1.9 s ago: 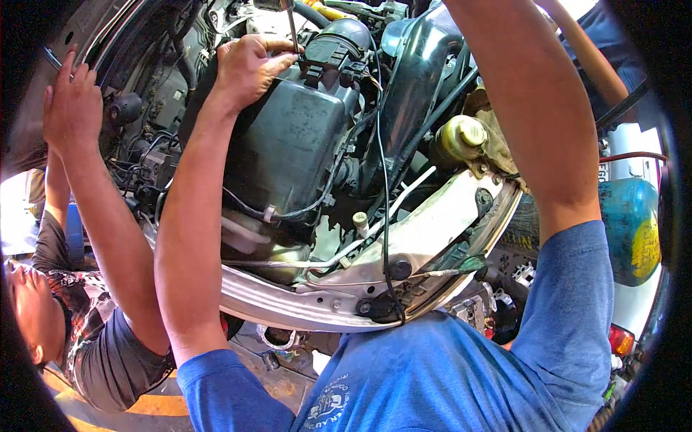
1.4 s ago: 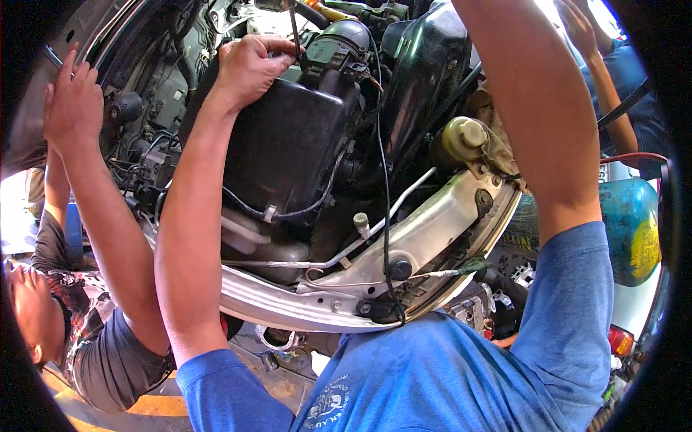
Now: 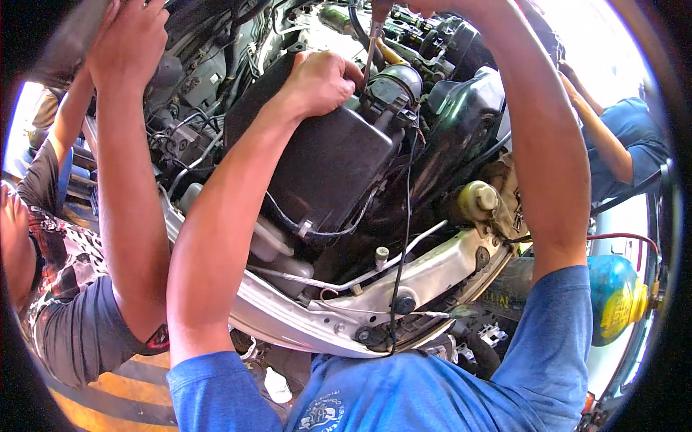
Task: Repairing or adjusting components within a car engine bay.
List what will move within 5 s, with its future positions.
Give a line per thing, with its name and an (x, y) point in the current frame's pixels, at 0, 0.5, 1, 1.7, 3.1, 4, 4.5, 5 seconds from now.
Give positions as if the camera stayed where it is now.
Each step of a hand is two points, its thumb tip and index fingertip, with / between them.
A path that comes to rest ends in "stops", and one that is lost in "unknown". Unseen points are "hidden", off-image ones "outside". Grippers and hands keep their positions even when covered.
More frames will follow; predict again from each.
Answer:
brown-handled screwdriver: (375, 32) (374, 34) (382, 35) (391, 29) (389, 29) (393, 34) (401, 32) (398, 32)
left hand: (350, 83)/(356, 76) (348, 87)/(357, 80) (350, 87)/(361, 78) (359, 94)/(366, 85) (355, 87)/(364, 81) (349, 87)/(368, 81) stops
right hand: outside outside (373, 1)/outside outside/(387, 1) (373, 2)/outside outside outside/(418, 0) outside

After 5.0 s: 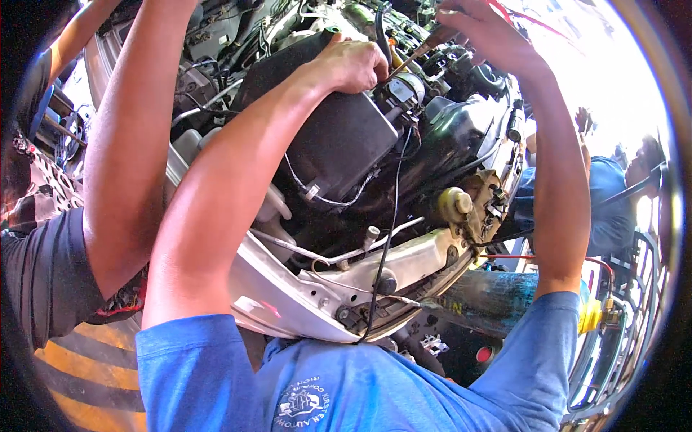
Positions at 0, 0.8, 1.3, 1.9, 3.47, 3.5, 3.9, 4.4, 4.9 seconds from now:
left hand: (366, 78)/(382, 78) (367, 80)/(384, 79) (368, 80)/(382, 80) (380, 82)/(380, 79) (418, 78)/(414, 80) (417, 77)/(414, 80) (411, 85)/(410, 85) stops
right hand: (449, 20)/(457, 26) (433, 11)/(442, 17) (422, 23)/(425, 19) (427, 17)/(437, 30) (453, 35)/(443, 31) (453, 35)/(443, 31) (461, 28)/(455, 18) (447, 30)/(445, 28) (448, 38)/(448, 37)

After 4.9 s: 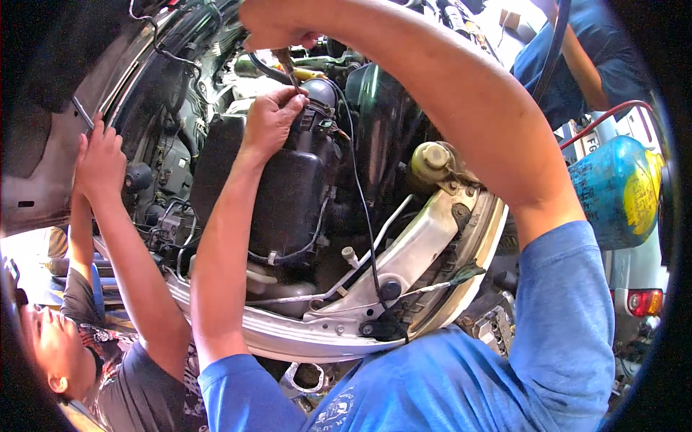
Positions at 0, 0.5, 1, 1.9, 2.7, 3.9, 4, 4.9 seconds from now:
brown-handled screwdriver: (285, 63) (297, 56) (302, 55) (287, 61) (295, 85) (275, 92) (277, 95) (286, 96)
left hand: (303, 97)/(308, 97) (315, 95)/(315, 92) (319, 92)/(317, 92) (313, 93)/(308, 93) (305, 101)/(307, 97) (284, 109)/(275, 122) (285, 113)/(276, 126) (288, 114)/(277, 120)
right hand: (271, 46)/(278, 40) (272, 50)/(284, 35) (265, 44)/(288, 28) (246, 60)/(249, 41) (242, 36)/(231, 37) (329, 119)/(329, 138) (329, 121)/(330, 140) (327, 110)/(321, 123)

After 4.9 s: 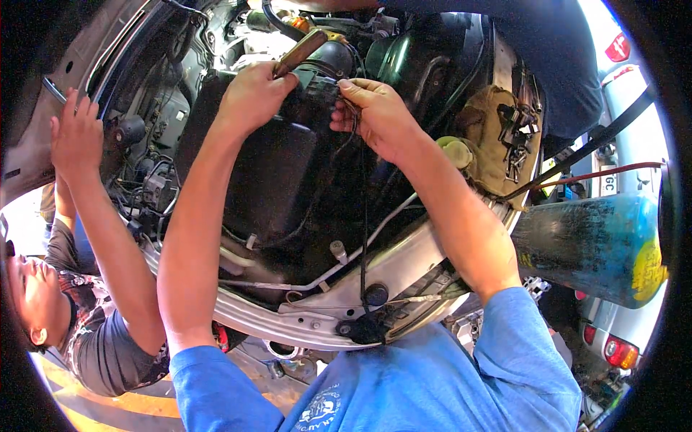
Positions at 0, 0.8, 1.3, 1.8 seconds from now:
brown-handled screwdriver: (296, 55) (297, 54) (295, 53) (410, 354)
left hand: (295, 77)/(282, 81) (295, 75)/(281, 85) (285, 73)/(270, 75) (418, 364)/(405, 348)
right hand: (340, 78)/(331, 91) (328, 84)/(324, 105) (325, 90)/(326, 98) (430, 377)/(426, 349)

